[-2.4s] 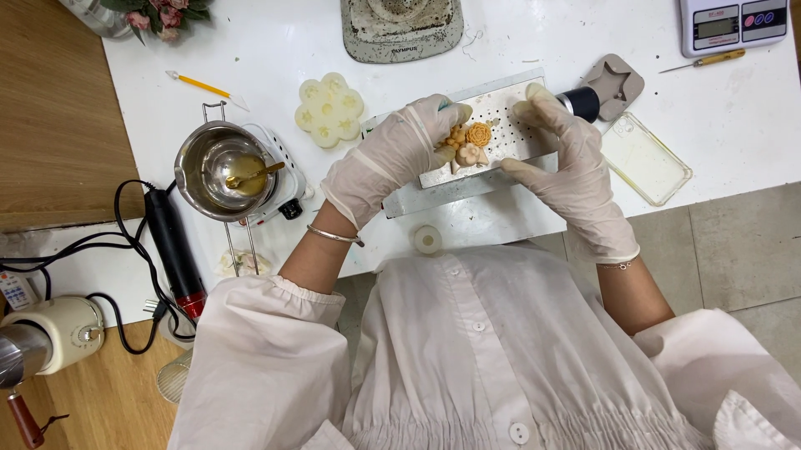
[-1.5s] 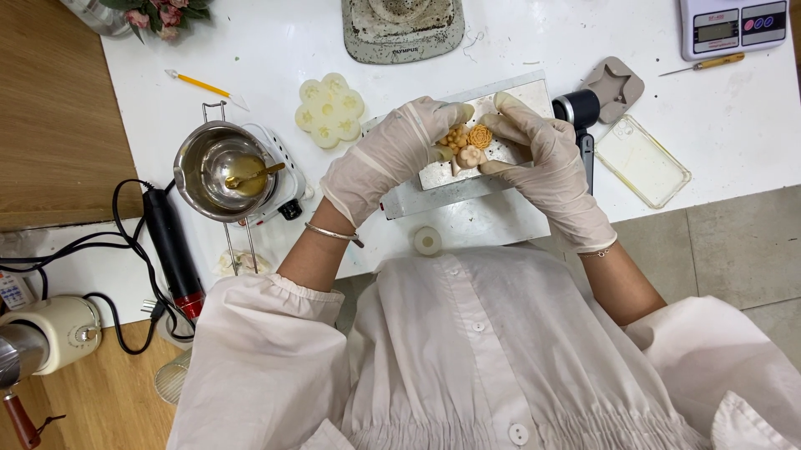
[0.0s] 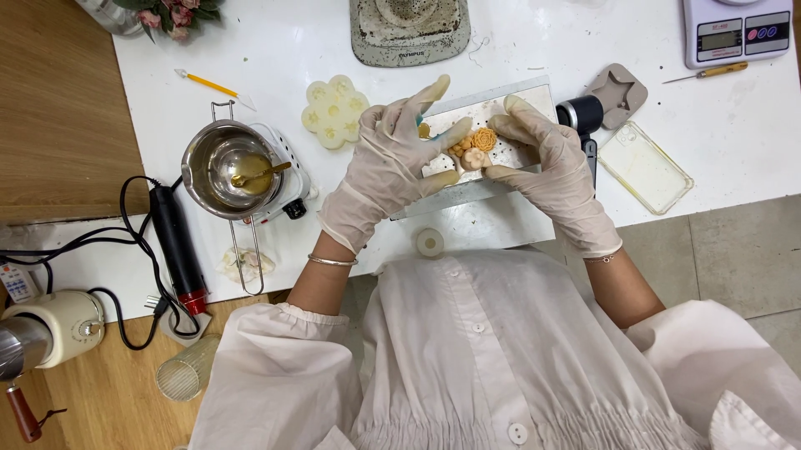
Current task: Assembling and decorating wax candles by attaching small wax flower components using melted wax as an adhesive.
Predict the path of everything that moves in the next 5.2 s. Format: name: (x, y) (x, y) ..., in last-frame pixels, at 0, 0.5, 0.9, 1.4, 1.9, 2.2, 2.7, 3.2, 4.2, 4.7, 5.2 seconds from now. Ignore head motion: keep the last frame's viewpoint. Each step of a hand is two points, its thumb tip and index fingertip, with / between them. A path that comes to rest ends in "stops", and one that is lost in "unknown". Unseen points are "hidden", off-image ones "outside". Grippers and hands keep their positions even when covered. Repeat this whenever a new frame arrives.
peach star-shaped wax candle with flowers: (474, 153) (474, 153) (474, 153) (475, 155) (479, 155) (483, 162) (471, 171) stops
orange bumpy wax flower cluster: (461, 145) (461, 145) (461, 145) (461, 146) (466, 145) (470, 149) (459, 161) stops
left hand: (455, 184)/(468, 128) (448, 184)/(426, 99) (423, 182)/(382, 129) (463, 192)/(433, 160) (475, 186)/(442, 149) (482, 187)/(446, 151) (471, 207)/(423, 170) (497, 213)/(485, 191) (552, 182)/(557, 171) (543, 186)/(542, 185) (628, 83)/(597, 48)
right hand: (485, 174)/(506, 101) (497, 170)/(529, 99) (531, 175)/(560, 127) (488, 177)/(520, 138) (494, 178)/(521, 143) (499, 188)/(521, 154) (578, 175)/(592, 161) (691, 153)/(693, 139) (537, 12)/(524, 16) outside outside

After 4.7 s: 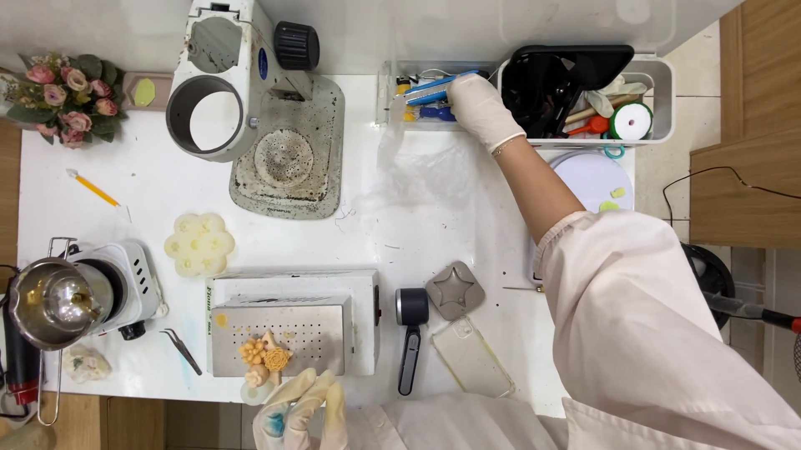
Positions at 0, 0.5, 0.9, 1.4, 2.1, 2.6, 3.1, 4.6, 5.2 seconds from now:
peach star-shaped wax candle with flowers: (264, 363) (264, 363) (264, 363) (264, 363) (249, 365) (244, 377) (233, 404) (257, 392) (287, 371)
orange bumpy wax flower cluster: (253, 351) (253, 351) (253, 351) (253, 351) (236, 356) (229, 367) (213, 397) (202, 381) (174, 368)
white candle wick with metal tab: hidden (477, 147) hidden hidden (302, 405) (317, 391) (307, 392) hidden hidden
left hand: (332, 389)/(324, 392) (356, 350)/(325, 315) (354, 379)/(351, 351) outside/(296, 432) (278, 384)/(201, 326) (277, 376)/(174, 323) (257, 422)/(165, 331) (192, 399)/(209, 352) (144, 373)/(202, 343)
right hand: (455, 103)/(457, 97) (474, 164)/(475, 165) (402, 348)/(394, 334) (333, 422)/(326, 422) (322, 421)/(320, 408) (325, 406)/(327, 397) (316, 406)/(319, 396) (278, 384)/(268, 375) (305, 364)/(310, 354)

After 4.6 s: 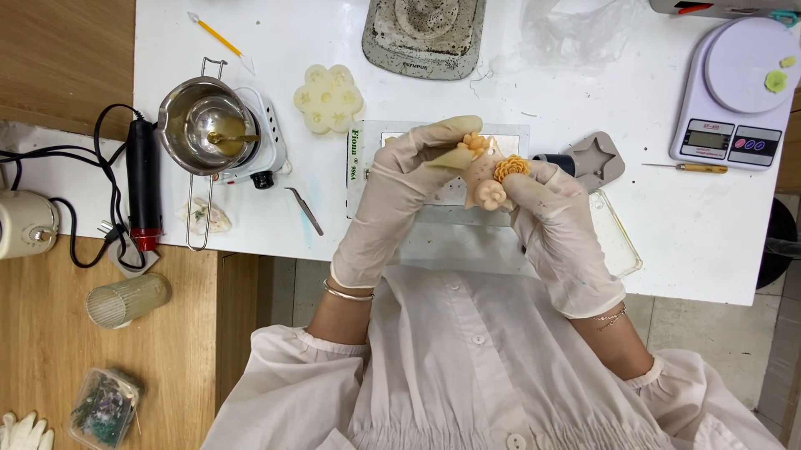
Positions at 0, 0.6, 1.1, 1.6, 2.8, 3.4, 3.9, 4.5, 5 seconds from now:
peach star-shaped wax candle with flowers: (492, 183) (489, 185) (453, 178) (444, 172) stops
orange bumpy wax flower cluster: (474, 145) (420, 143) (386, 178) (351, 223) (188, 206) (242, 217) (279, 226) (253, 220) (242, 217)
small gold spoon: (233, 138) (233, 138) (233, 138) (233, 138) (226, 138) (188, 135) (256, 147) (245, 139) (248, 132)
steel melting pot with wire handle: (206, 125) (206, 125) (206, 125) (206, 125) (206, 125) (234, 135) (255, 130) (214, 138) (200, 131)
left hand: (464, 161)/(472, 124) (402, 138)/(433, 132) (369, 177)/(395, 155) (326, 223)/(358, 195) (187, 216)/(199, 198) (271, 232)/(283, 220) (289, 226)/(295, 219) (255, 230)/(268, 218) (231, 216)/(255, 205)
right hand: (515, 176)/(498, 170) (510, 178)/(509, 174) (476, 170)/(485, 159) (499, 179)/(503, 156) (284, 124)/(279, 121) (235, 132)/(232, 124) (305, 127)/(304, 134) (308, 111)/(299, 124) (311, 102)/(307, 115)

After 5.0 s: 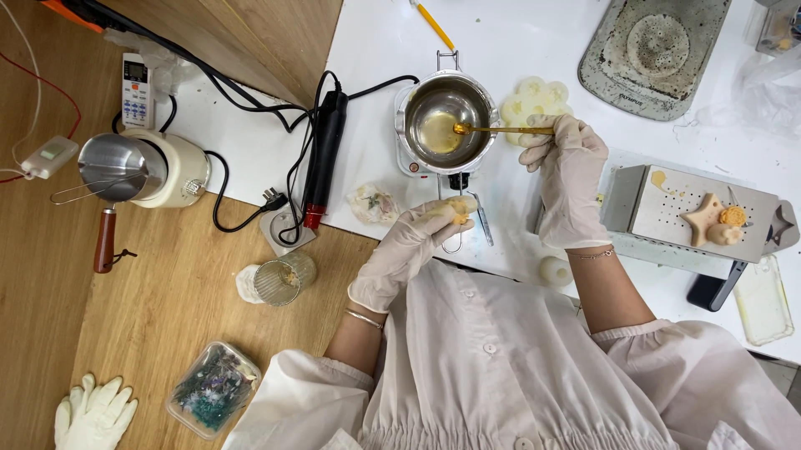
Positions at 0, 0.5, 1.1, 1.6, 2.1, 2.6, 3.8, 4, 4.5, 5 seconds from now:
orange bumpy wax flower cluster: (459, 215) (405, 200) (435, 122) (456, 118) (445, 108) (441, 106) (677, 182) (681, 188) (692, 204) (685, 205)
small gold spoon: (503, 129) (505, 124) (508, 110) (519, 99) (540, 86) (535, 85) (521, 136) stops
left hand: (447, 211)/(462, 203) (399, 208)/(407, 194) (418, 123)/(437, 107) (437, 120)/(458, 103) (427, 112)/(447, 93) (423, 120)/(436, 91) (658, 179)/(660, 167) (666, 191)/(669, 171) (676, 218)/(704, 194) (661, 217)/(702, 185)
right hand: (569, 115)/(550, 124) (575, 109)/(555, 118) (609, 88)/(574, 110) (618, 93)/(581, 102) (644, 93)/(607, 102) (614, 89)/(574, 97) outside outside outside outside

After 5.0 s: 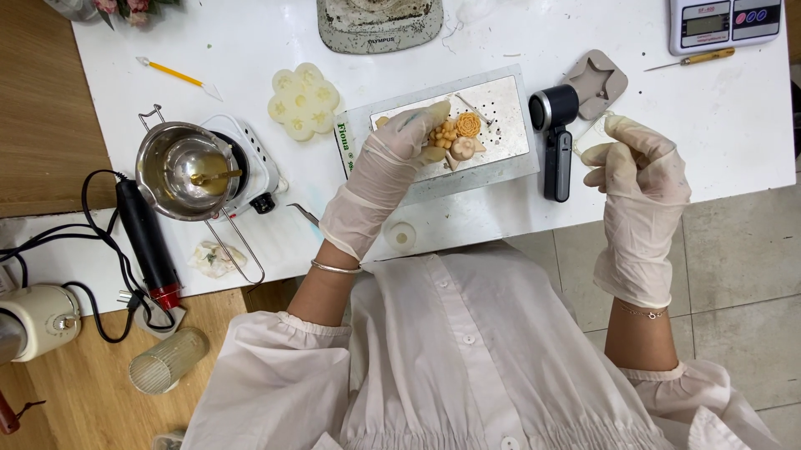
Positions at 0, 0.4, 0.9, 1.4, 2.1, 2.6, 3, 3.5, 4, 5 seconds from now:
peach star-shaped wax candle with flowers: (459, 141) (459, 141) (461, 146) (463, 149) (461, 150) (462, 149) (454, 163) stops
orange bumpy wax flower cluster: (443, 134) (446, 137) (446, 140) (448, 141) (446, 142) (444, 152) stops
white candle wick with metal tab: (471, 106) (471, 106) (471, 106) (471, 106) (471, 106) (471, 106) (471, 106) (471, 106) (483, 106) (436, 147)
left hand: (442, 152)/(446, 106) (438, 154)/(451, 120) (445, 159)/(450, 128) (446, 157)/(446, 130) (443, 158)/(439, 129) (448, 169)/(440, 121) (455, 169)/(449, 129) (446, 168)/(446, 127) (478, 194)/(416, 105) (474, 192)/(413, 119)
right hand: (618, 142)/(617, 127) (487, 159)/(487, 113) (465, 161)/(470, 114) (464, 163)/(468, 125) (465, 165)/(466, 135) (467, 166)/(468, 123) (468, 162)/(476, 119) (503, 145)/(514, 118) (487, 122)/(496, 97) (460, 161)/(461, 143)

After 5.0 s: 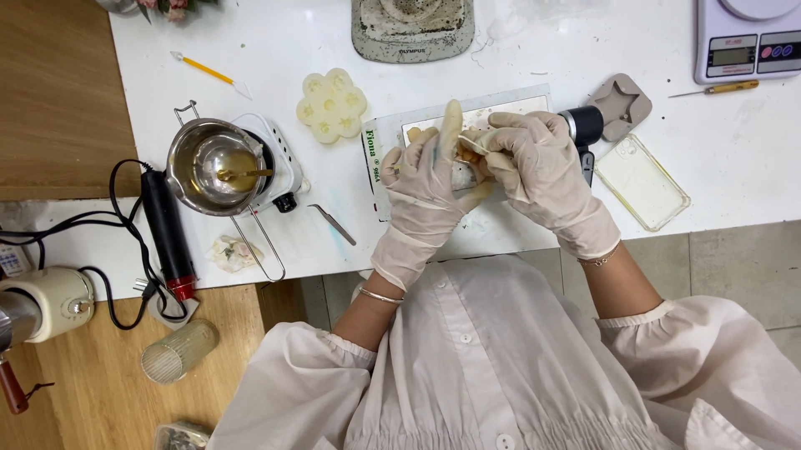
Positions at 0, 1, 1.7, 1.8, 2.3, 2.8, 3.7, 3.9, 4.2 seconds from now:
white candle wick with metal tab: (473, 143) (523, 112) (522, 133) (522, 133) (522, 133) (522, 133) (522, 133) (522, 133) hidden
dark handheld mini fan: (583, 141) hidden (583, 151) (584, 152) (635, 149) (530, 97) (506, 109) stops
left hand: (498, 192)/(445, 114) (504, 189)/(476, 124) (482, 160)/(484, 131) (479, 161)/(480, 125) (403, 204)/(397, 179) (419, 214)/(410, 185) (429, 167)/(416, 131) (427, 163)/(417, 129) (444, 182)/(423, 137)
right hand: (489, 159)/(493, 141) (530, 126)/(535, 124) (562, 179)/(597, 167) (564, 179)/(591, 175) (618, 159)/(609, 159) (551, 109)/(572, 63) (529, 126)/(543, 85) (529, 125)/(537, 84) (530, 125)/(534, 85)

